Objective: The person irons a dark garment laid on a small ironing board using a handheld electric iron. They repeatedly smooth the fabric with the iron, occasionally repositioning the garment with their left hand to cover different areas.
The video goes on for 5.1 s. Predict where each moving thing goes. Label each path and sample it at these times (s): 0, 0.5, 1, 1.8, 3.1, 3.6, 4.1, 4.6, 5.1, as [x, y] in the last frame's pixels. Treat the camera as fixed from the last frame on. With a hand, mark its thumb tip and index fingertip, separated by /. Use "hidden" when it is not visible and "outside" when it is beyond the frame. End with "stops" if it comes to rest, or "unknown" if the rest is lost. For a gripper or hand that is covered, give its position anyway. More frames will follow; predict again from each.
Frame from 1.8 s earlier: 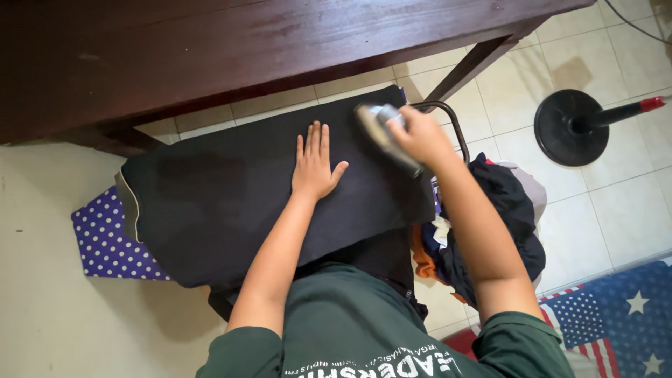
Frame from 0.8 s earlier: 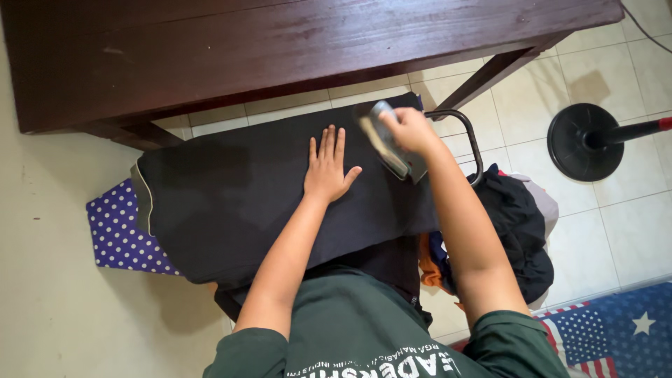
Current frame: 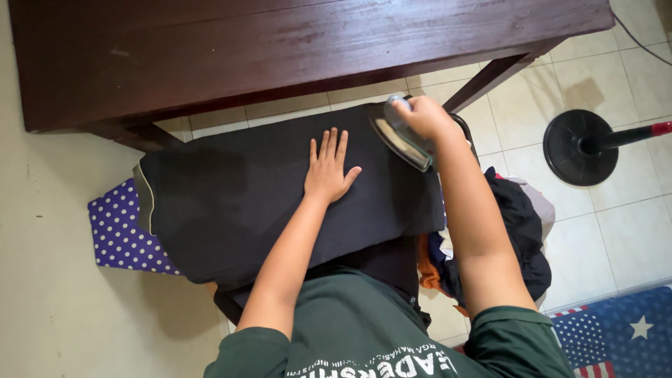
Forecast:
grey-blue electric iron: [403, 134] [441, 125] [353, 167] [423, 143] [397, 219] [389, 224] [379, 225] [383, 215] [402, 185]
left hand: [360, 167]/[342, 132] [360, 166]/[343, 131] [341, 174]/[309, 133] [345, 165]/[329, 143] [345, 218]/[337, 188] [346, 219]/[337, 191] [340, 219]/[335, 193] [344, 221]/[332, 189] [369, 183]/[358, 151]
right hand: [393, 103]/[407, 119] [426, 89]/[436, 99] [337, 140]/[347, 142] [429, 101]/[434, 115] [395, 234]/[406, 226] [386, 243]/[398, 230] [367, 248]/[377, 236] [371, 233]/[382, 220] [401, 167]/[408, 174]

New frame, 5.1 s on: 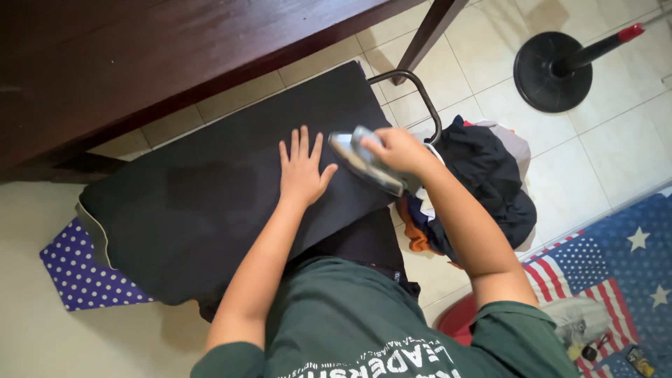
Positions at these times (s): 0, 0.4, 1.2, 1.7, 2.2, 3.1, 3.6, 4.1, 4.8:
grey-blue electric iron: [369, 162] [390, 113] [363, 110] [390, 90] [302, 128] [336, 112] [373, 103] [379, 146] [374, 121]
left hand: [336, 166]/[318, 134] [342, 158]/[321, 122] [346, 160]/[321, 122] [346, 159]/[322, 123] [266, 126]/[230, 108] [289, 138]/[257, 111] [287, 137]/[256, 111] [344, 160]/[318, 121] [351, 160]/[327, 118]
right hand: [363, 144]/[373, 149] [378, 82]/[388, 92] [359, 80]/[365, 80] [379, 51]/[392, 61] [293, 109]/[309, 110] [325, 76]/[341, 85] [375, 63]/[385, 76] [379, 116]/[390, 127] [371, 87]/[383, 99]

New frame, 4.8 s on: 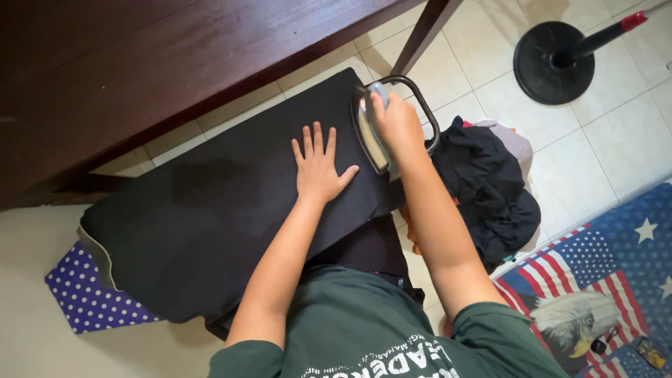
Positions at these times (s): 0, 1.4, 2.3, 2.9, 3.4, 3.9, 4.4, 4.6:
grey-blue electric iron: [378, 131] [423, 78] [408, 109] [407, 111] [450, 127] stops
dark garment: [239, 203] [239, 203] [239, 203] [239, 203] [239, 203] [270, 207] [271, 217] [266, 220]
right hand: [374, 95]/[386, 106] [440, 71]/[439, 75] [418, 126]/[415, 132] [417, 126]/[412, 130] [424, 137]/[444, 124] [343, 160]/[353, 128] [353, 177]/[364, 139] [357, 198]/[368, 160]

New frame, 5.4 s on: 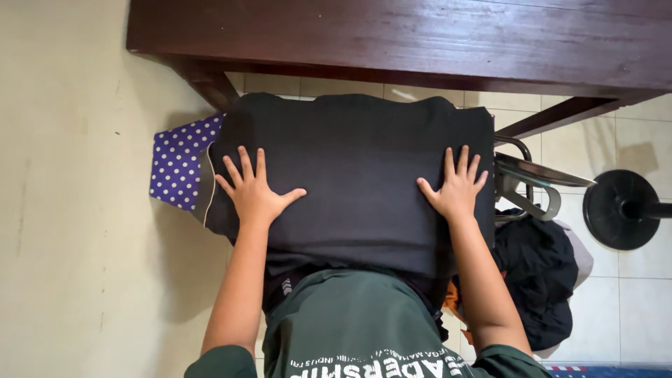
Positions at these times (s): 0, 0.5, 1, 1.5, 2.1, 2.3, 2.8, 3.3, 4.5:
dark garment: [353, 184] [356, 182] [356, 200] [357, 187] [357, 174] [356, 172] [356, 172] [356, 172] [359, 182]
left hand: [304, 193]/[259, 148] [304, 215]/[261, 162] [293, 217]/[255, 187] [249, 117]/[242, 116] [250, 83]/[243, 80] [340, 123]/[336, 106] [369, 138]/[348, 98] [307, 153]/[284, 123] [195, 168]/[194, 179]
right hand: [420, 182]/[451, 149] [419, 198]/[455, 162] [422, 222]/[459, 190] [429, 161]/[460, 135] [434, 136]/[468, 109] [424, 139]/[452, 108] [410, 139]/[439, 106] [357, 143]/[372, 107] [241, 185]/[237, 142]

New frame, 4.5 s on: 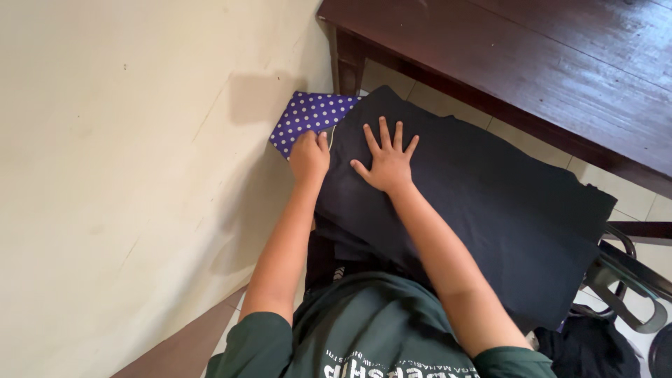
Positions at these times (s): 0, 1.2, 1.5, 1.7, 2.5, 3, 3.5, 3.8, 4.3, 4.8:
grey-blue electric iron: [630, 286] [630, 286] [630, 286] [630, 286] [630, 286] [630, 286] [654, 252] outside [583, 148] [353, 118]
dark garment: [457, 210] [448, 187] [448, 187] [448, 187] [448, 187] [448, 187] [448, 187] [448, 187] [448, 187] [460, 198]
left hand: [324, 132]/[317, 140] [431, 198]/[438, 168] [426, 221]/[429, 171] [456, 217]/[456, 169] [492, 215]/[499, 172] [483, 217]/[495, 178] [478, 222]/[500, 198] [478, 227]/[502, 197] [446, 206]/[451, 181] [319, 145]/[315, 143]
right hand: [353, 164]/[368, 126] [404, 203]/[415, 179] [506, 251]/[533, 233] [525, 250]/[559, 240] [541, 190]/[582, 185] [552, 275]/[562, 273] [600, 250]/[596, 250] [651, 263]/[628, 263] [542, 167]/[525, 174] [361, 127]/[373, 123]

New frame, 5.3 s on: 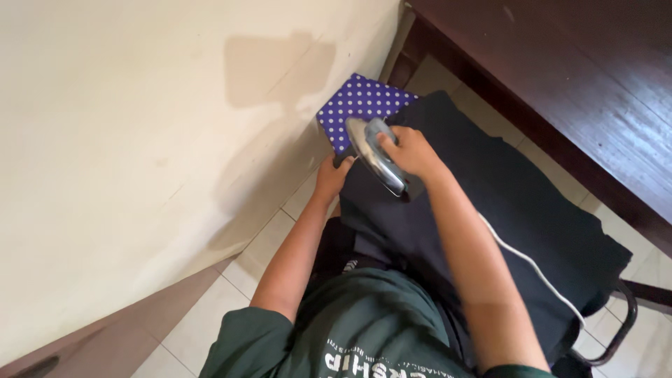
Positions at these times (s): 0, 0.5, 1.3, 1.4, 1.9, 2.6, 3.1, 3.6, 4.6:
grey-blue electric iron: [381, 155] [389, 154] [391, 144] [382, 151] [384, 156] [388, 152] [382, 159] [377, 155] [369, 155]
left hand: [351, 157]/[348, 155] [351, 160]/[349, 156] [350, 160]/[349, 157] [349, 161]/[349, 156] [350, 161]/[349, 157] [342, 160]/[342, 169] [328, 163]/[338, 166] [319, 165]/[336, 167] [312, 166]/[333, 167]
right hand: [378, 135]/[385, 141] [385, 138]/[391, 138] [391, 114]/[400, 128] [380, 130]/[391, 137] [379, 134]/[388, 136] [387, 123]/[394, 130] [384, 131]/[393, 140] [379, 126]/[389, 131] [367, 122]/[379, 129]

